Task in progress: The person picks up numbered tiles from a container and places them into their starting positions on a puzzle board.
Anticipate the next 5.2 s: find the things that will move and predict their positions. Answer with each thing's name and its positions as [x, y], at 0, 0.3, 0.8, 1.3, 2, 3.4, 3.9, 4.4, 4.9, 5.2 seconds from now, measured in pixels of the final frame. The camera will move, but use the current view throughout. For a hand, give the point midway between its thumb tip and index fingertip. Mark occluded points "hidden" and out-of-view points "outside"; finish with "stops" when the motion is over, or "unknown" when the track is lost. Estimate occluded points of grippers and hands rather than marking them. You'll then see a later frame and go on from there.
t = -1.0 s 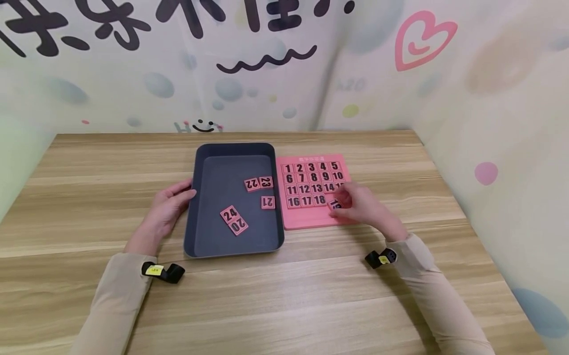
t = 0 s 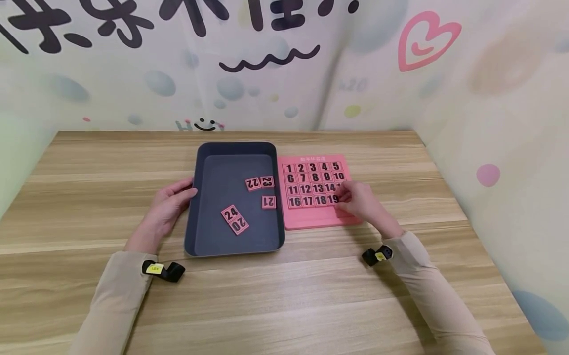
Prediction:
pink number tile 20: [239, 225] [239, 225] [239, 225] [239, 225] [238, 228] [320, 192] [336, 195] [342, 198] [347, 198] [351, 199]
right hand: [335, 202] [320, 188] [259, 199] [239, 222] [239, 227] [321, 196] [338, 199] [344, 201] [348, 202] [350, 202]

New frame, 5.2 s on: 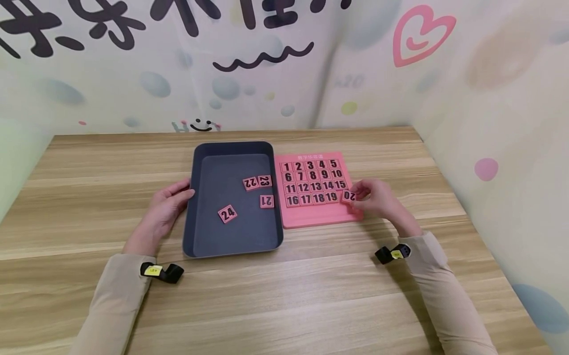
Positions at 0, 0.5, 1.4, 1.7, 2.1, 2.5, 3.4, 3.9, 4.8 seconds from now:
pink number tile 20: [349, 196] [349, 201] [337, 196] [334, 193] [333, 194] [332, 193] [331, 194] [348, 196] [342, 196]
right hand: [349, 200] [347, 206] [337, 201] [332, 198] [331, 195] [332, 199] [335, 197] [351, 198] [340, 193]

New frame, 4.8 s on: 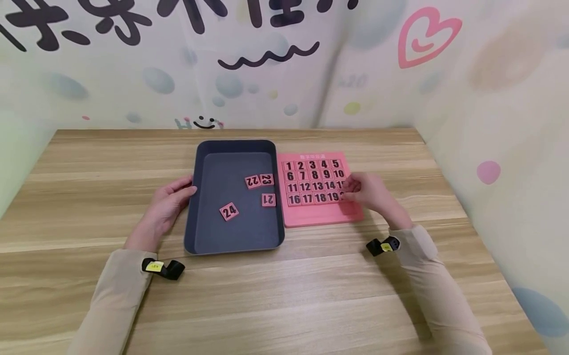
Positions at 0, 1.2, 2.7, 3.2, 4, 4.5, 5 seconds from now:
pink number tile 21: [269, 200] hidden [244, 205] [245, 205] [250, 206] [254, 198] [298, 200]
right hand: [342, 193] [256, 196] [235, 204] [241, 207] [248, 206] [257, 199] [299, 203]

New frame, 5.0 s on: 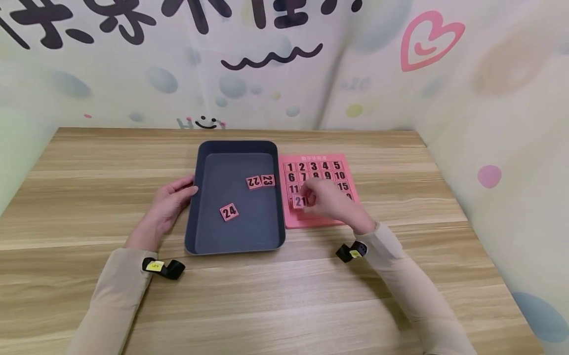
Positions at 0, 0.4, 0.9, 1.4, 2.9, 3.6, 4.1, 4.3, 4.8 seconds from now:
pink number tile 21: [300, 201] [302, 211] [304, 213] [299, 213] stops
pink number tile 22: [254, 182] [254, 182] [254, 182] [254, 182] [253, 183] [253, 184] [256, 184] [266, 182] [305, 193]
right hand: [301, 204] [305, 212] [308, 214] [302, 214] [247, 181] [246, 186] [250, 184] [259, 182] [294, 193]

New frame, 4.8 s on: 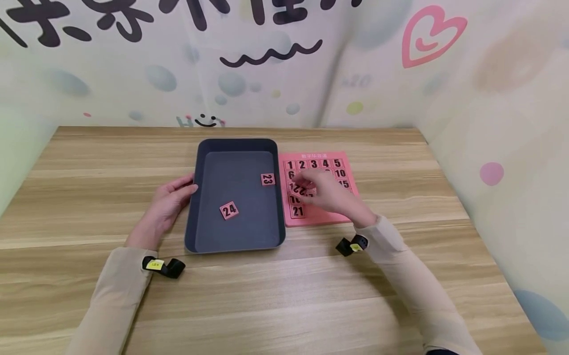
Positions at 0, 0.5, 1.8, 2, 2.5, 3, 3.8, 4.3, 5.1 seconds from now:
pink number tile 22: [305, 191] [302, 207] [300, 208] [300, 208] [300, 208] [313, 210] stops
right hand: [294, 191] [298, 208] [297, 206] [296, 208] [299, 208] [312, 212] [312, 213] [304, 200] [256, 176]

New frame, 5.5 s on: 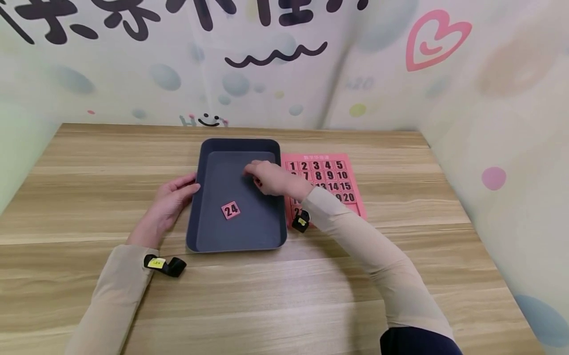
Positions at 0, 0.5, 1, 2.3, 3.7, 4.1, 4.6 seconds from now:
pink number tile 23: [257, 180] [258, 181] [260, 183] [326, 203] [326, 212] hidden hidden
right hand: [249, 178] [254, 178] [256, 182] [322, 206] [302, 193] [249, 191] [230, 201]

